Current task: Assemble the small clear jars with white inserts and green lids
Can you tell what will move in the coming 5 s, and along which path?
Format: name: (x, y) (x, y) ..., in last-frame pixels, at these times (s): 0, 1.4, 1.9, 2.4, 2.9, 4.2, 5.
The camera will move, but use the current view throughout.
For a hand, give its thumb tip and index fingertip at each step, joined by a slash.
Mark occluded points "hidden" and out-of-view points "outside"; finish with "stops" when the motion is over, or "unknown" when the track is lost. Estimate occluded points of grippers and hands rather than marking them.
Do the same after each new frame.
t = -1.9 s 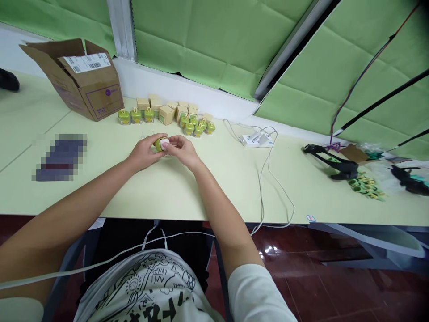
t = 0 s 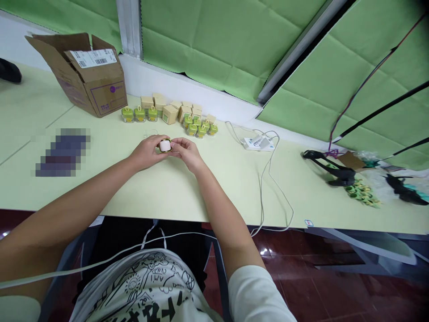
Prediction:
green jar lid: (164, 146) (162, 148) (163, 148) (163, 148) (164, 146) (173, 141) (177, 141)
right hand: (168, 143)/(172, 143) (161, 145)/(169, 151) stops

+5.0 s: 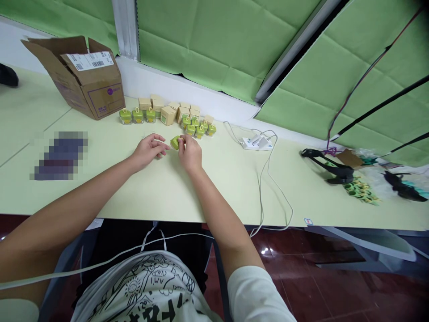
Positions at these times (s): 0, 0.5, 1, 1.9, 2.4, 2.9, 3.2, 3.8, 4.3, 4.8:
green jar lid: (176, 142) (144, 158) (159, 147) (172, 144) (167, 146) (166, 150) (164, 152) (181, 149) (212, 138) (209, 133)
white insert: hidden (139, 163) (156, 151) hidden hidden hidden hidden hidden hidden hidden
small clear jar: hidden (146, 139) (146, 139) (150, 139) (163, 151) (165, 154) (164, 156) (180, 153) (211, 141) (208, 137)
left hand: (168, 149)/(163, 142) (166, 147)/(166, 141) (169, 151)/(167, 143) (156, 146)/(149, 124) (167, 160)/(169, 140) (168, 162)/(172, 144) (169, 163)/(172, 143) (167, 157)/(167, 137) stops
right hand: (179, 138)/(178, 141) (149, 152)/(148, 157) (165, 141)/(165, 146) (176, 137)/(176, 142) (170, 141)/(169, 143) (167, 145)/(165, 146) (166, 149)/(164, 151) (183, 145)/(181, 146) (216, 138)/(212, 136) (212, 131)/(210, 129)

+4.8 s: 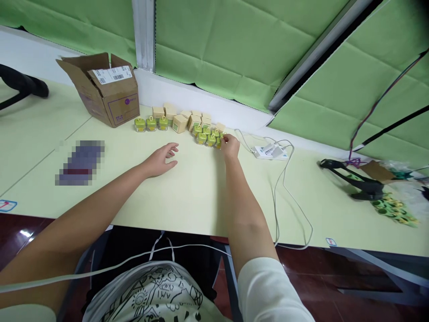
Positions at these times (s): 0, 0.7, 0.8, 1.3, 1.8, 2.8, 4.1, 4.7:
green jar lid: (164, 122) (164, 122) (164, 122) (162, 123) (169, 135) (194, 147) (183, 150) (181, 151)
small clear jar: (164, 126) (164, 126) (164, 126) (162, 127) (169, 140) (166, 149) hidden hidden
white insert: hidden hidden hidden hidden hidden (188, 150) (176, 150) (174, 152)
left hand: (178, 164)/(179, 147) (177, 161)/(179, 150) (177, 161)/(179, 155) (172, 157)/(175, 159) (171, 150)/(165, 131) (168, 155)/(164, 140) (176, 157)/(179, 146) (176, 155)/(182, 147)
right hand: (223, 139)/(221, 137) (243, 112)/(236, 110) (223, 109)/(217, 108) (165, 120)/(164, 120) (172, 130)/(173, 134) (196, 145)/(198, 148) (177, 146)/(180, 142) (176, 146)/(175, 146)

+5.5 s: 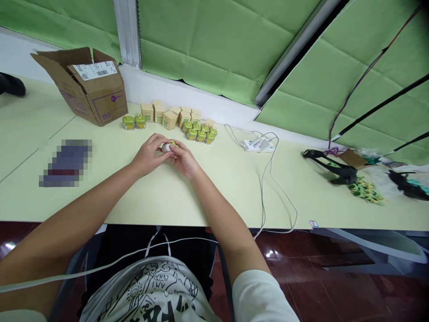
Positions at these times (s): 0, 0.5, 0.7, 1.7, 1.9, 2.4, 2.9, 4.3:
white insert: (166, 148) (164, 143) (160, 141) hidden hidden hidden hidden hidden
small green lid loop: hidden hidden hidden hidden (174, 141) (169, 144) (170, 147) (166, 145)
left hand: (171, 152)/(171, 145) (163, 140)/(160, 136) (160, 138)/(157, 135) (170, 155)/(171, 141) (170, 154)/(171, 140) (169, 154)/(171, 140) (170, 156)/(172, 142) (165, 150)/(169, 147)
right hand: (168, 144)/(170, 141) (175, 140)/(175, 142) (177, 140)/(176, 141) (180, 138)/(181, 141) (171, 142)/(173, 140) (172, 141)/(173, 145) (171, 146)/(174, 148) (169, 142)/(169, 147)

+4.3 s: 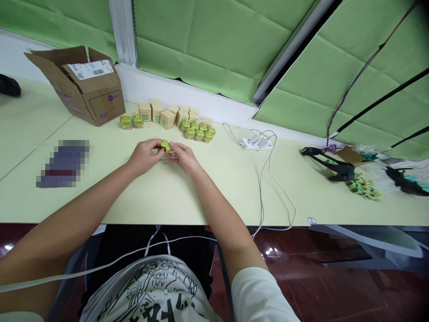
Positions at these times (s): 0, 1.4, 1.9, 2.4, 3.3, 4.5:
green jar lid: (166, 148) (175, 152) (174, 155) (174, 155) (174, 155) (178, 151)
small green lid loop: (164, 144) (163, 142) (162, 144) (168, 145) (185, 139) hidden
left hand: (163, 149)/(167, 146) (161, 143)/(159, 142) (162, 143)/(161, 142) (168, 149)/(166, 145) (164, 148)/(162, 143) (164, 151)/(160, 146)
right hand: (166, 142)/(167, 146) (178, 151)/(179, 148) (176, 144)/(174, 144) (169, 144)/(170, 146) (183, 137)/(185, 139) (181, 154)/(176, 155)

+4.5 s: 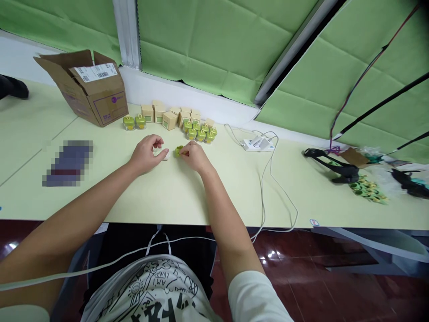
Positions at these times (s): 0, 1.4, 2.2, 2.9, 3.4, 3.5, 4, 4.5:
green jar lid: (179, 151) (162, 153) (162, 154) (162, 154) stops
left hand: (166, 151)/(162, 147) (164, 155)/(172, 145) (163, 156)/(171, 149) (162, 156)/(170, 149) (161, 157)/(171, 148) (162, 156)/(172, 148) (167, 156)/(174, 147) (171, 158)/(176, 149)
right hand: (182, 154)/(177, 155) (168, 155)/(163, 153) (168, 155)/(163, 152) (167, 153)/(162, 149) (167, 153)/(163, 152) (167, 153)/(164, 151) (164, 150)/(171, 147) (164, 152)/(166, 149)

